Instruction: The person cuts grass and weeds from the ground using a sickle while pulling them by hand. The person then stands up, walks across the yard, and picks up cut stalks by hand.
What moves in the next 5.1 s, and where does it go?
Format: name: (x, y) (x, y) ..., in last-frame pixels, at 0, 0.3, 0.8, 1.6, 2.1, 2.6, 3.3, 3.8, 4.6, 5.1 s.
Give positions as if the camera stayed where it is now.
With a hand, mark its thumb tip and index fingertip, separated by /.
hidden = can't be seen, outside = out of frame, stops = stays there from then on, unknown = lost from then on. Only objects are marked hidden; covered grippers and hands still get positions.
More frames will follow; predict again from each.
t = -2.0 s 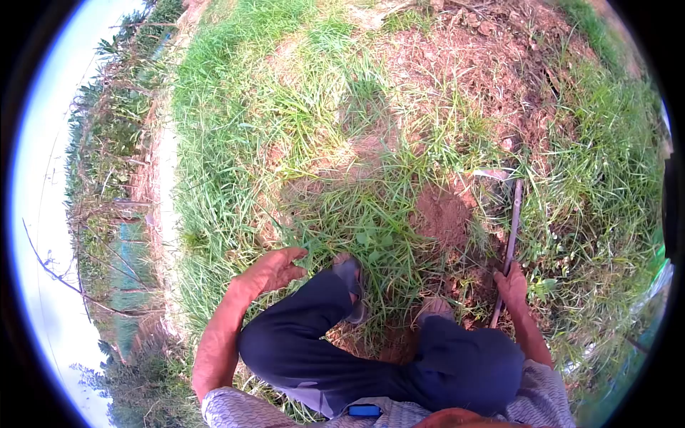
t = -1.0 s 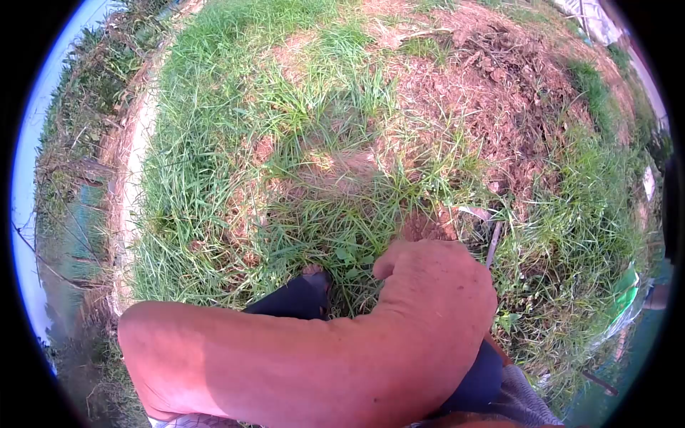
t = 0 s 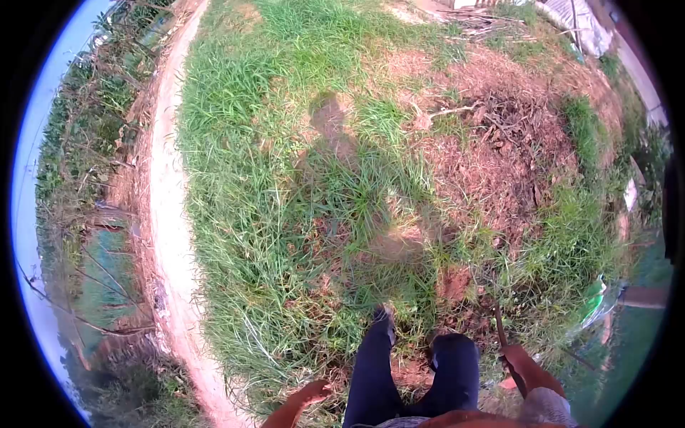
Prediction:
sickle with wooden handle: (500, 326) (502, 356) (491, 333) (444, 64) (398, 34) (404, 9) outside outside (406, 18) (407, 45)
left hand: (331, 392)/(331, 388) (304, 375)/(307, 368) (296, 366)/(297, 366) (244, 217)/(251, 216) (215, 83)/(215, 84) (272, 19)/(269, 28) (266, 1)/(267, 6) outside (354, 26)/(354, 29) (361, 25)/(364, 18)
right hand: (501, 352)/(501, 356) (505, 389)/(507, 392) (504, 388)/(507, 390) (460, 101)/(470, 103) (373, 52)/(384, 65) (379, 14)/(384, 22) outside outside (398, 18)/(399, 20) (391, 49)/(391, 56)

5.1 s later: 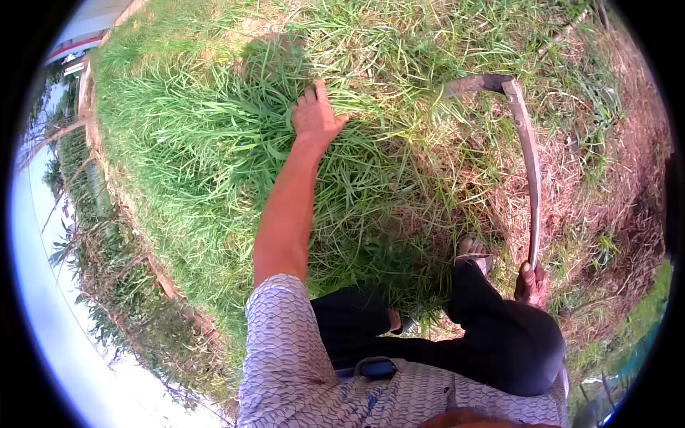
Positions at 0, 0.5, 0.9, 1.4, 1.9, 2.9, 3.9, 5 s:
sickle with wooden handle: (529, 144) (421, 111) (449, 128) (426, 122) (423, 146) (399, 123) (388, 144) (414, 164)
left hand: (339, 107)/(325, 74) (335, 126)/(329, 112) (340, 134)/(341, 131) (370, 194)/(372, 165) (334, 155)/(330, 150) (316, 178)/(307, 143) (307, 182)/(307, 177) (335, 246)/(335, 240)
right hand: (527, 265)/(524, 272) (463, 197)/(466, 205) (487, 216)/(491, 211) (460, 203)/(469, 215) (466, 228)/(473, 231) (439, 203)/(449, 213) (432, 222)/(442, 227) (461, 251)/(467, 254)

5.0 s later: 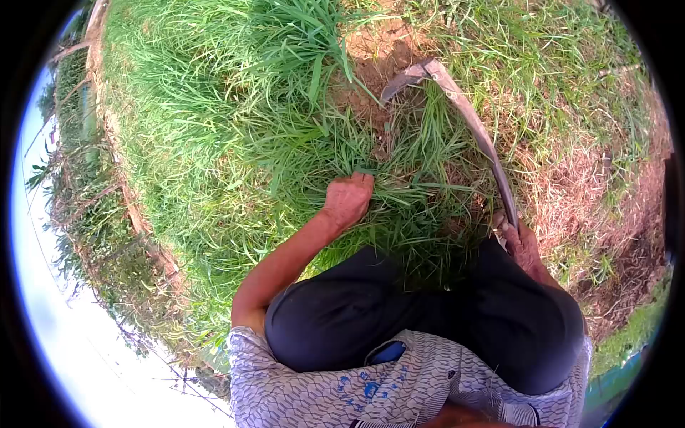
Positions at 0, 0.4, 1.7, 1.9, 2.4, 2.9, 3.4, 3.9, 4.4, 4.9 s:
sickle with wooden handle: (473, 121) (432, 111) (385, 95) (385, 104) (381, 101) (384, 127) (421, 127) (348, 91) (376, 126) (359, 129)
grass clump with soil-covered roots: hidden hidden (298, 139) (300, 129) (299, 133) (302, 146) (258, 203) hidden hidden hidden
left hand: (361, 187)/(363, 180) (334, 144)/(333, 124) (311, 164)/(315, 144) (304, 143)/(302, 122) (306, 143)/(305, 137) (311, 157)/(309, 149) (277, 225)/(280, 214) (288, 157)/(285, 135) (290, 158)/(288, 154) (289, 181)/(282, 151)
right hand: (505, 223)/(502, 230) (469, 202)/(474, 208) (440, 173)/(452, 176) (437, 180)/(449, 181) (444, 177)/(455, 183) (450, 201)/(460, 208) (492, 216)/(498, 218) (408, 163)/(426, 176) (437, 199)/(452, 204) (426, 195)/(440, 199)

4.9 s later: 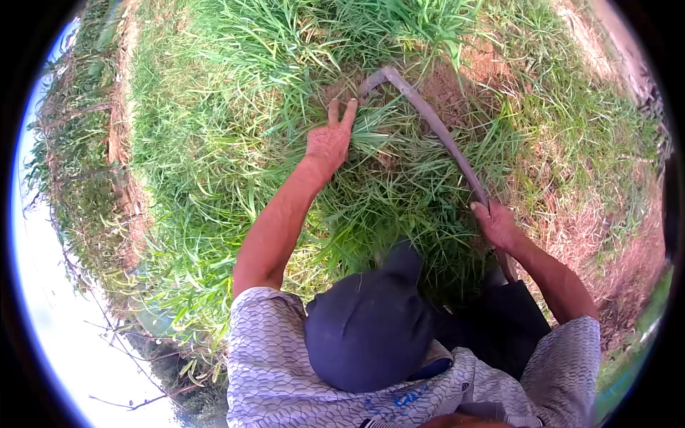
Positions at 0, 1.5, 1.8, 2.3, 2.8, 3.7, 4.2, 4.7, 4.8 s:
sickle with wooden handle: (432, 120) (360, 100) (366, 113) (353, 127) (345, 111) (328, 156) (278, 156) (278, 160) (291, 159)
bunch of long green grass: hidden (291, 102) (286, 112) (280, 171) (276, 224) (265, 241) (252, 250) (259, 252) (258, 250)
left hand: (337, 142)/(344, 108) (287, 117)/(284, 89) (283, 123)/(280, 127) (274, 183)/(271, 181) (267, 233)/(265, 232) (261, 261)/(257, 252) (248, 262)/(244, 255) (257, 268)/(253, 260) (257, 269)/(252, 260)
right hand: (478, 202)/(482, 211) (397, 181)/(410, 188) (411, 194)/(421, 201) (413, 197)/(427, 204) (400, 185)/(412, 197) (398, 210)/(413, 211) (333, 205)/(350, 208) (336, 206)/(351, 204) (355, 206)/(372, 204)

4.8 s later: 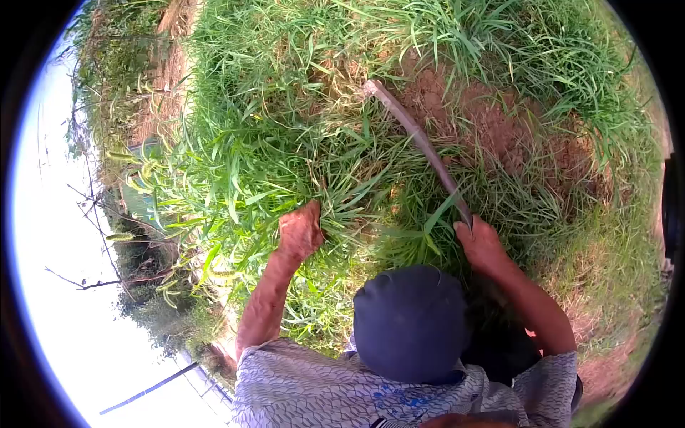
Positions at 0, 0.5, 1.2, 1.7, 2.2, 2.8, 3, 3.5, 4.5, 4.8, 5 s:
sickle with wooden handle: (415, 133) (386, 145) (405, 137) (439, 183) (472, 196) (449, 180) (454, 159) (437, 187) (553, 201) (549, 218) (561, 221)
bunch of long green grass: (325, 207) (351, 251) hidden hidden hidden hidden hidden hidden hidden hidden hidden
left hand: (315, 227)/(314, 215) (334, 258)/(339, 250) (331, 152)/(325, 125) (339, 239)/(335, 230) (315, 275)/(314, 270) (388, 250)/(381, 215) (349, 201)/(337, 170) (323, 246)/(327, 236) (281, 302)/(279, 292) (325, 265)/(325, 250) (419, 197)/(443, 158)
right hand: (460, 221)/(469, 224) (434, 219)/(445, 226) (450, 222)/(462, 223) (491, 269)/(498, 268) (518, 286)/(524, 287) (492, 272)/(498, 270) (497, 263)/(501, 262) (485, 272)/(492, 271) (556, 305)/(557, 312) (531, 318)/(534, 326) (538, 320)/(540, 326)

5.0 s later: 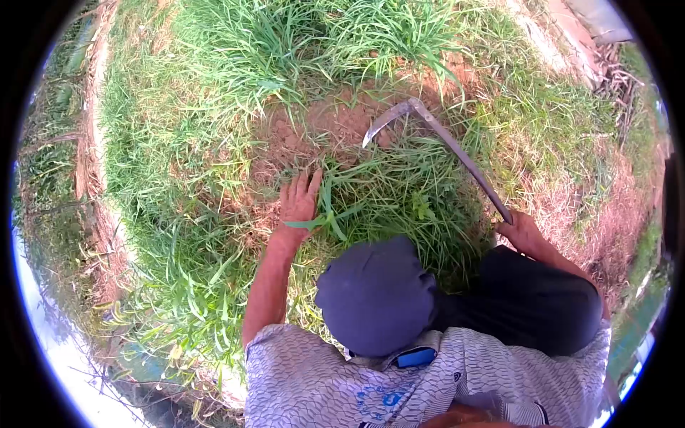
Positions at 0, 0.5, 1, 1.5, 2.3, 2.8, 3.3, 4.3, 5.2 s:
sickle with wooden handle: (452, 143) (443, 144) (412, 103) (390, 118) (390, 118) (380, 112) (468, 12) (473, 95) (466, 95)
left hand: (323, 216)/(317, 175) (328, 201)/(324, 200) (300, 295)/(307, 296) (321, 307)/(326, 309) (322, 254)/(323, 255) (398, 245)/(375, 221) (384, 190)/(367, 172) (415, 62)/(420, 56) (420, 65)/(414, 59)
right hand: (500, 227)/(509, 231) (506, 238)/(516, 233) (491, 171)/(498, 181) (420, 78)/(424, 78) (443, 125)/(441, 118) (440, 130)/(434, 122) (521, 99)/(517, 101) (494, 146)/(496, 150) (487, 149)/(489, 155)

